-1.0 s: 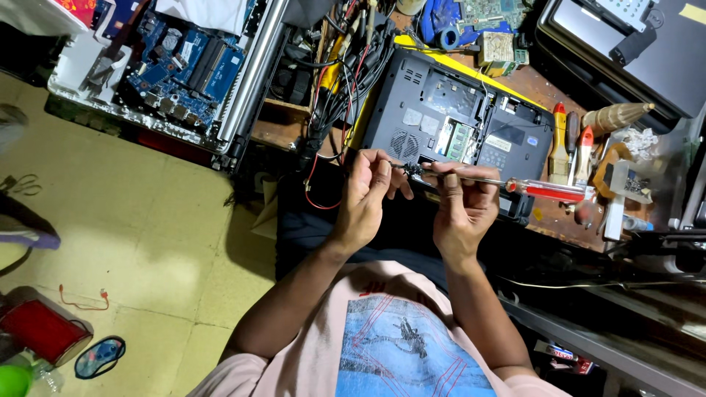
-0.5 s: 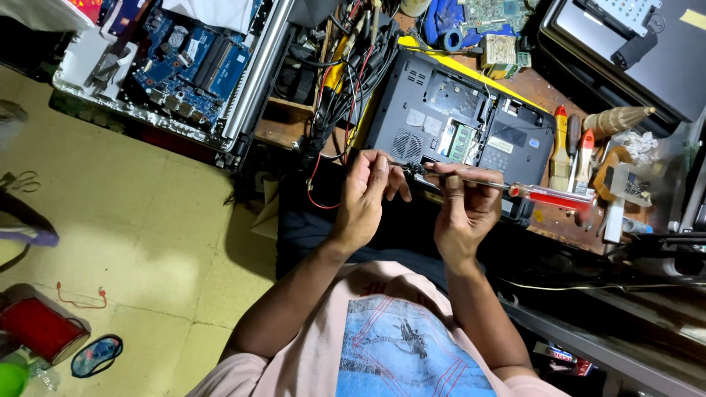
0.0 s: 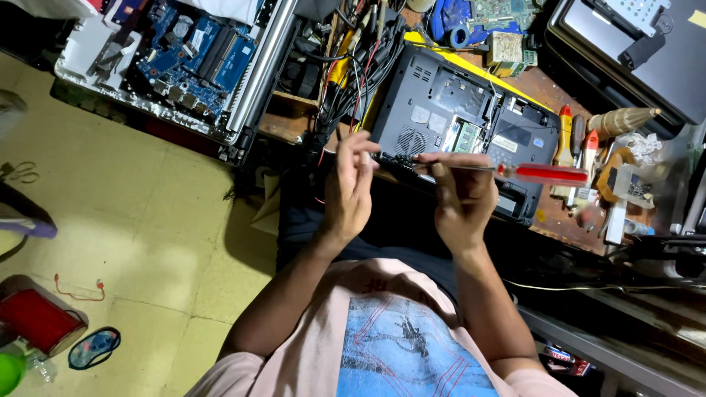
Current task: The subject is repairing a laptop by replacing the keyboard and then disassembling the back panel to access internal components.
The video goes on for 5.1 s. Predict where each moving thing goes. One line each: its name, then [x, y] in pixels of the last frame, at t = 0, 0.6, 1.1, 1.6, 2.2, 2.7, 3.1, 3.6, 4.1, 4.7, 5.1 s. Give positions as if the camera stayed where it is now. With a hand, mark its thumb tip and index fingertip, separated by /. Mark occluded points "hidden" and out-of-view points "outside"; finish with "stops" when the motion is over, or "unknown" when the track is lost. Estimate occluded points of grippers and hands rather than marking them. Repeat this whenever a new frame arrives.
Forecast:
red-handled screwdriver: [503, 171] [436, 128] [412, 127] [398, 104] [405, 116] [471, 119] [487, 156] [488, 160] [487, 173] [491, 174] [465, 137]
left hand: [364, 154]/[372, 142] [358, 166]/[362, 151] [377, 160]/[366, 139] [355, 158]/[387, 139] [367, 151]/[393, 147] [378, 154]/[390, 139] [394, 161]/[393, 140] [396, 161]/[398, 155] [360, 144]/[372, 150] [360, 147]/[376, 150] [338, 146]/[336, 117]
right hand: [436, 160]/[442, 159] [396, 141]/[394, 146] [377, 144]/[388, 150] [383, 133]/[384, 87] [392, 123]/[389, 93] [470, 114]/[475, 100] [439, 154]/[438, 147] [440, 157]/[439, 153] [427, 159]/[429, 160] [424, 157]/[429, 157] [412, 142]/[414, 142]

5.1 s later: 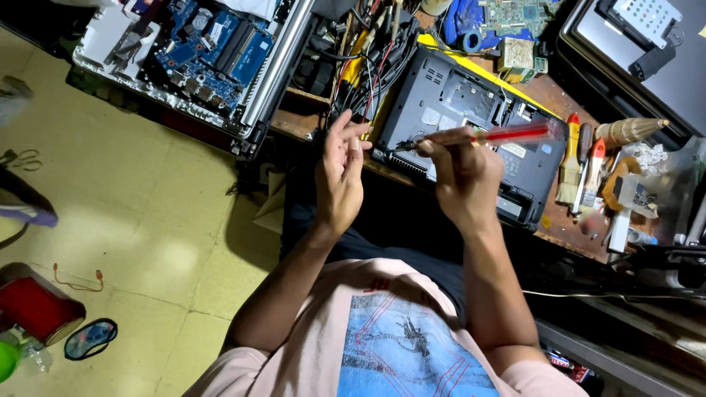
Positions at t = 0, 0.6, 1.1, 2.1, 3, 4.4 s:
red-handled screwdriver: [480, 138] [426, 126] [433, 112] [431, 105] [436, 115] [515, 150]
left hand: [351, 143]/[350, 114] [406, 150]/[403, 135] [423, 152]/[424, 122] [389, 144]/[405, 148] [397, 142]/[405, 154] [419, 165]/[422, 148]
right hand: [427, 141]/[429, 141] [399, 141]/[408, 144] [422, 110]/[444, 98] [419, 118]/[428, 90] [418, 120]/[429, 87] [474, 148]/[464, 147]

